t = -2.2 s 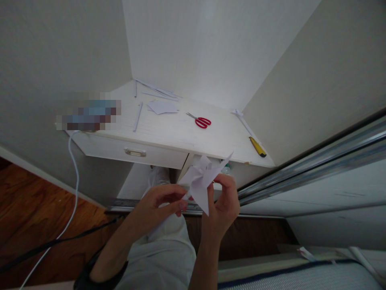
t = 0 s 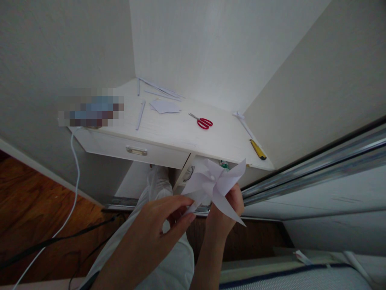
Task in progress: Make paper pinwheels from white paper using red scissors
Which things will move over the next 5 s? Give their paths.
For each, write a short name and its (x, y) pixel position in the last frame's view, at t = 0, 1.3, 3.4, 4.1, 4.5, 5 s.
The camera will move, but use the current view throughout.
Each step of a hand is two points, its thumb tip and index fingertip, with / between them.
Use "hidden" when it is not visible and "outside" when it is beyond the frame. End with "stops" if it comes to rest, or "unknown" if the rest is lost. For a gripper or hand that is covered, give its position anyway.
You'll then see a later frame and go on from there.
white paper pinwheel on a stick: (210, 188) (222, 189) (187, 134) (197, 125) (232, 115) (224, 122)
left hand: (192, 215)/(195, 207) (196, 215)/(197, 220) (163, 169)/(166, 173) (183, 168)/(183, 161) (194, 154)/(197, 144) (203, 148)/(200, 139)
right hand: (215, 185)/(214, 190) (219, 187)/(223, 184) (194, 155)/(185, 159) (183, 164)/(181, 165) (225, 138)/(227, 137) (231, 144)/(234, 142)

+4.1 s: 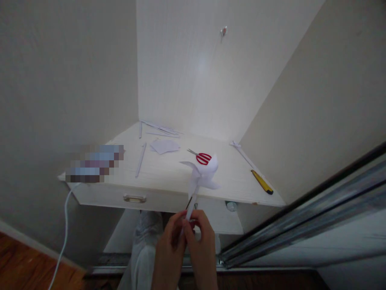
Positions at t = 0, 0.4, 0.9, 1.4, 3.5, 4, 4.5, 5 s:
white paper pinwheel on a stick: (198, 178) (229, 155) (221, 161) (228, 152) (229, 146) stops
square white paper sheet: (166, 146) (166, 146) (166, 146) (166, 146) hidden (166, 144) (172, 144) (178, 145)
left hand: (187, 225)/(186, 213) (197, 200)/(199, 187) (206, 189)/(202, 178) (204, 188)/(201, 178) unknown
right hand: (187, 219)/(184, 219) (227, 175)/(229, 174) (234, 180)/(237, 177) (236, 166)/(239, 164) (200, 163)/(203, 160) (201, 161)/(203, 158) (202, 159)/(204, 156) (189, 146)/(186, 147)

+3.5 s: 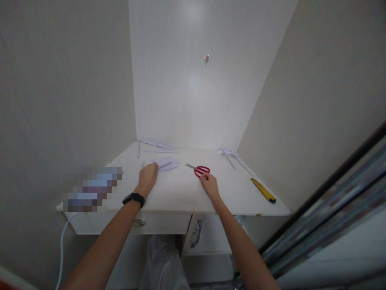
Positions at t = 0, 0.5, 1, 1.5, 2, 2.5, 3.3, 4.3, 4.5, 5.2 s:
square white paper sheet: hidden (163, 161) (169, 160) (175, 159) (181, 155) (178, 157) (178, 157) (175, 157) (178, 159) (181, 158)
right hand: (198, 176)/(201, 173) (199, 174)/(201, 171) (200, 171)/(201, 168) (186, 160)/(183, 161) (187, 156)/(191, 149) (181, 159)/(181, 158) (186, 159)/(179, 149) (177, 163)/(174, 154) (178, 162)/(178, 153) (180, 160)/(182, 158)

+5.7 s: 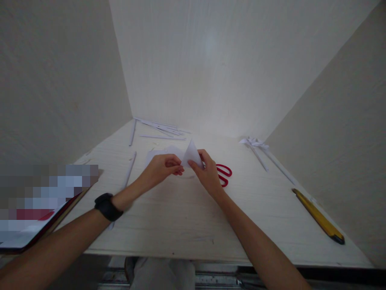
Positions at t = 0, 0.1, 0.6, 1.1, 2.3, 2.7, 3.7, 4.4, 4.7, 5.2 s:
left hand: (185, 169)/(181, 167) (185, 169)/(181, 167) (186, 168)/(181, 167) (185, 168)/(182, 167) (186, 168)/(183, 167) (186, 168)/(182, 167) (184, 167)/(181, 167) (182, 168)/(179, 168) (183, 167)/(179, 168) (179, 162)/(178, 164)
right hand: (190, 161)/(192, 158) (190, 161)/(192, 158) (191, 160)/(193, 157) (191, 160)/(194, 156) (191, 160)/(195, 156) (190, 160)/(194, 156) (188, 162)/(191, 158) (191, 162)/(195, 164) (195, 160)/(196, 163) (197, 156)/(198, 159)

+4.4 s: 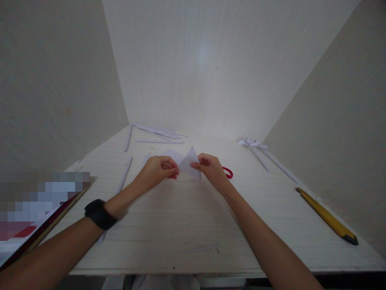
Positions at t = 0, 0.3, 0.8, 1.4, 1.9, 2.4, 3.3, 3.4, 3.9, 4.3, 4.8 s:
square white paper sheet: (189, 163) (189, 163) (187, 159) (189, 164) (191, 164) (191, 162) (188, 159) (188, 159) (188, 160) (188, 163) outside
left hand: (181, 171)/(178, 171) (181, 170)/(177, 171) (177, 165)/(176, 166) (170, 167)/(175, 167) (181, 163)/(179, 159) (180, 157)/(180, 160) (178, 158)/(174, 160) (178, 159)/(175, 161) (180, 166)/(176, 168) (179, 166)/(176, 169) outside
right hand: (190, 164)/(194, 166) (194, 162)/(195, 165) (196, 157)/(197, 160) (194, 161)/(191, 169) (194, 159)/(201, 172) (195, 158)/(203, 170) (194, 160)/(197, 169) (196, 159)/(198, 168) (196, 161)/(200, 169) (193, 159)/(195, 162) unknown

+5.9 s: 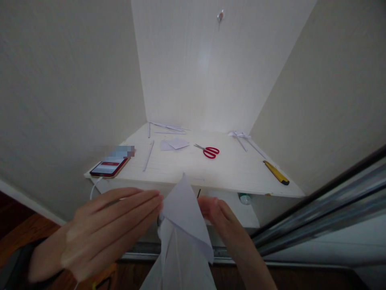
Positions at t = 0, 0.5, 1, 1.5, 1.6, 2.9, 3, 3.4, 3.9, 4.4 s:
square white paper sheet: (187, 213) (183, 215) (183, 209) (176, 220) (174, 215) (174, 232) (173, 231) (176, 234) (173, 238) (169, 223)
right hand: (209, 196)/(191, 215) (189, 211)/(196, 235) (189, 214)/(192, 238) (182, 226)/(181, 250) (179, 221)/(177, 242) (185, 220)/(192, 228) (187, 220)/(191, 227) (195, 218)/(197, 224) (201, 220)/(197, 228) (177, 228)/(179, 234)

